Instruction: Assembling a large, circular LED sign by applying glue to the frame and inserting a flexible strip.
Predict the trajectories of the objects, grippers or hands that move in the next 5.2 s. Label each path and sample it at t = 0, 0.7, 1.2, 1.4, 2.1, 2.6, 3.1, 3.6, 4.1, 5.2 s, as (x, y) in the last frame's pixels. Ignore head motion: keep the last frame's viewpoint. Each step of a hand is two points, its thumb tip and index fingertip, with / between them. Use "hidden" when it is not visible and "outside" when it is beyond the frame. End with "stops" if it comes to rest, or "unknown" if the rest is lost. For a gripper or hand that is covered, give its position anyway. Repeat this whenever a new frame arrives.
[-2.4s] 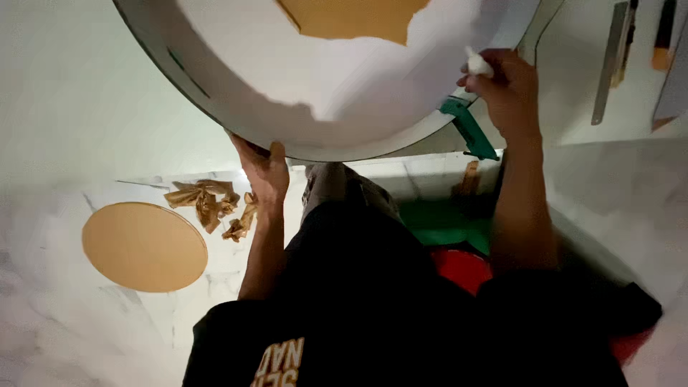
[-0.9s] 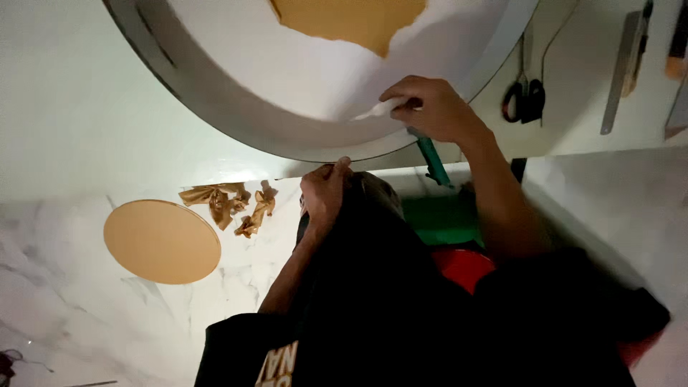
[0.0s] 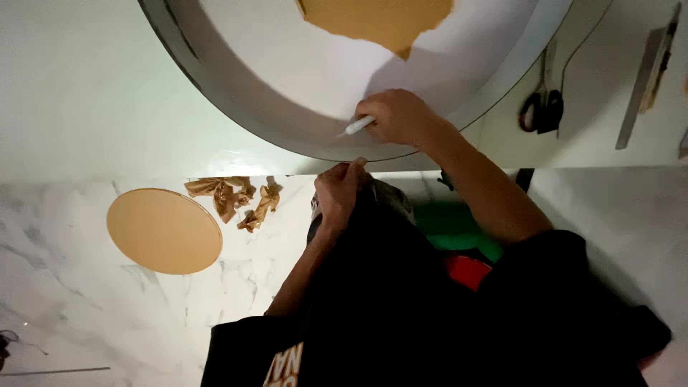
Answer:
small white glue bottle: (360, 124) (361, 129) (375, 128) (381, 126) (404, 119) (419, 115) (432, 111) (433, 107) (444, 94) (481, 77)
right hand: (367, 126)/(362, 121) (371, 125)/(359, 122) (380, 123)/(374, 119) (396, 123)/(382, 122) (417, 117)/(403, 110) (434, 105)/(418, 104) (448, 99)/(433, 97) (449, 96)/(432, 96) (457, 90)/(444, 84) (480, 81)/(479, 66)

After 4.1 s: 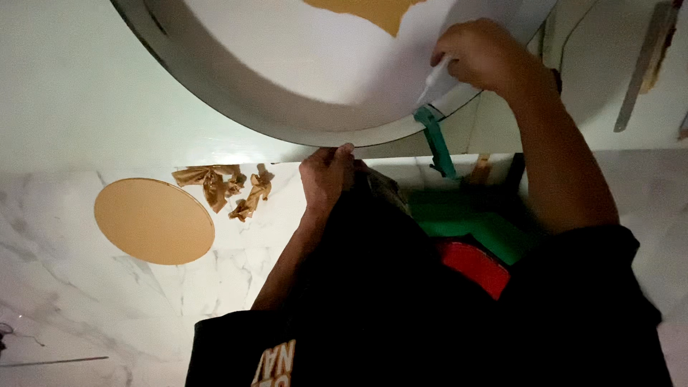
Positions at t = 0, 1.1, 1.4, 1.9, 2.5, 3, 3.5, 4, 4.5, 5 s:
large round white sign frame: (337, 48) (326, 40) (318, 19) (326, 1) outside outside outside outside outside outside
small white glue bottle: (436, 73) (475, 54) (588, 61) (564, 67) (541, 71) (540, 66) stops
left hand: (348, 145)/(349, 155) (346, 145)/(345, 162) (345, 145)/(349, 161) (346, 142)/(351, 157) (344, 144)/(349, 158) (343, 145)/(344, 150) (347, 143)/(345, 150) (344, 143)/(343, 147) (300, 138)/(295, 143) (181, 34)/(140, 38)
right hand: (451, 69)/(436, 62) (475, 59)/(474, 41) (550, 73)/(550, 54) (520, 68)/(568, 38) (519, 74)/(568, 62) (475, 126)/(482, 130) (476, 124)/(478, 120) (476, 120)/(479, 119) (483, 116)/(480, 109) (487, 112)/(487, 111)

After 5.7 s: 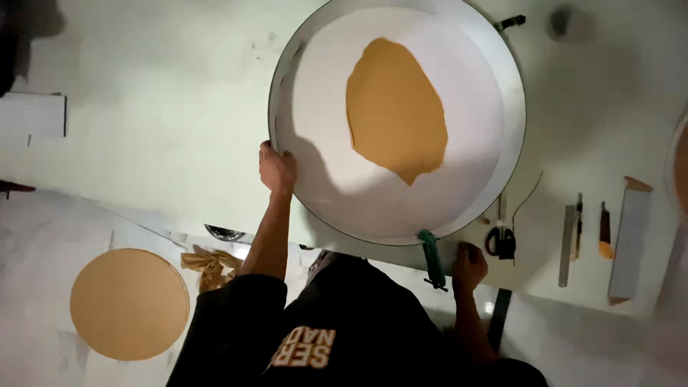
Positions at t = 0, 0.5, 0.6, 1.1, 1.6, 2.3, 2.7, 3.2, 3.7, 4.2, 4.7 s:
left hand: (285, 155)/(271, 147) (288, 156)/(272, 149) (287, 155)/(271, 148) (277, 146)/(270, 138) (277, 146)/(270, 138) (286, 137)/(256, 114) (288, 135)/(269, 98) (287, 136)/(268, 98) (291, 144)/(258, 112) (306, 181)/(273, 153) (311, 181)/(275, 154)
right hand: (463, 247)/(463, 245) (462, 228)/(459, 229) (463, 218)/(466, 221) (461, 205)/(484, 221) (464, 205)/(496, 209) (461, 198)/(505, 201) (469, 189)/(513, 186) (467, 190)/(512, 187) (467, 206)/(503, 202) (464, 222)/(490, 214) (464, 222)/(485, 214)

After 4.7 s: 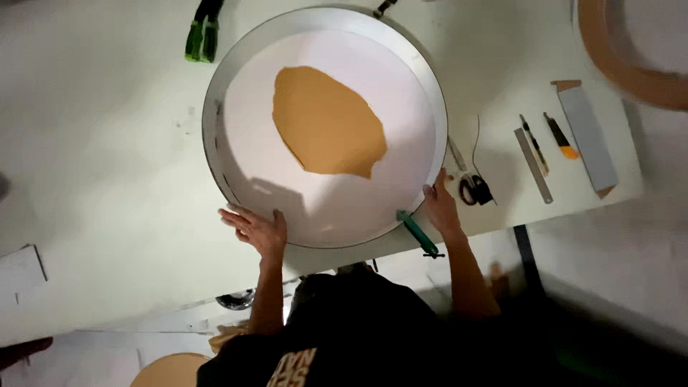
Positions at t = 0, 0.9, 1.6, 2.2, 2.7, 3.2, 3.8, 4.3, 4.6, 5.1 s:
green C-clamp: (418, 233) (418, 233) (418, 233) (415, 230) (411, 229) (411, 230) (415, 232) (415, 228) (417, 224) (437, 223)
left hand: (278, 212)/(234, 203) (368, 245)/(362, 233) (393, 233)/(386, 211) (404, 222)/(396, 213) (402, 222)/(395, 212) (403, 223)/(397, 214) (404, 223)/(398, 213) (401, 224)/(397, 212) (404, 228)/(399, 211) (400, 221)/(396, 218)
right hand: (425, 183)/(442, 168) (424, 190)/(437, 174) (439, 216)/(437, 214) (440, 246)/(426, 258) (430, 246)/(424, 250) (424, 257)/(427, 253) (419, 252)/(425, 232) (413, 244)/(416, 236) (417, 242)/(427, 240) (442, 235)/(444, 232)

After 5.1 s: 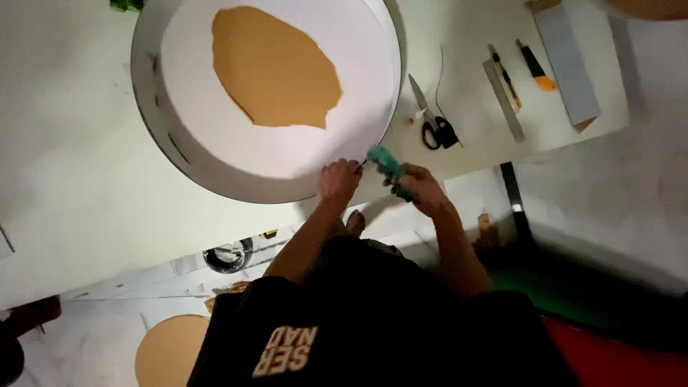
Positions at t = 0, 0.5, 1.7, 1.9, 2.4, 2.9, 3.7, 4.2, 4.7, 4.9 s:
green C-clamp: (388, 168) (412, 164) (401, 158) (400, 158) (409, 164) stops
left hand: (358, 171)/(354, 168) (366, 166)/(358, 171) (366, 162)/(359, 171) (357, 169)/(356, 169) (326, 191)/(329, 186) (220, 179)/(180, 177) (205, 171)/(179, 163) stops
right hand: (392, 180)/(395, 177) (403, 176)/(415, 175) (397, 179)/(413, 160) (400, 174)/(407, 160) (373, 180)/(360, 162) (368, 181)/(356, 168) (362, 181)/(357, 167) (373, 179)/(362, 157) (356, 158)/(371, 155) (360, 154)/(367, 161)

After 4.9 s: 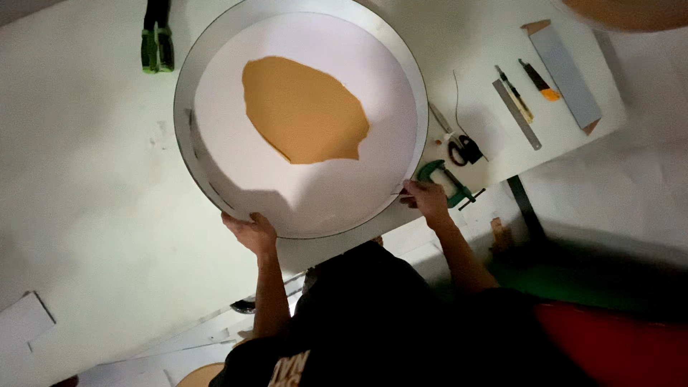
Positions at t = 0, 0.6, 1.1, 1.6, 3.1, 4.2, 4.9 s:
small white glue bottle: (446, 138) (446, 138) hidden hidden hidden (447, 137) (422, 157)
left hand: (252, 217)/(221, 213) (249, 215)/(223, 211) (226, 198)/(221, 202) (229, 201)/(216, 200) (238, 215)/(220, 208) (242, 216)/(223, 209) (304, 238)/(267, 237)
right hand: (399, 181)/(403, 186) (408, 141)/(425, 140) (405, 139)/(426, 134) (402, 142)/(425, 134) (408, 146)/(431, 129) (446, 140)/(451, 139) (412, 159)/(414, 153)

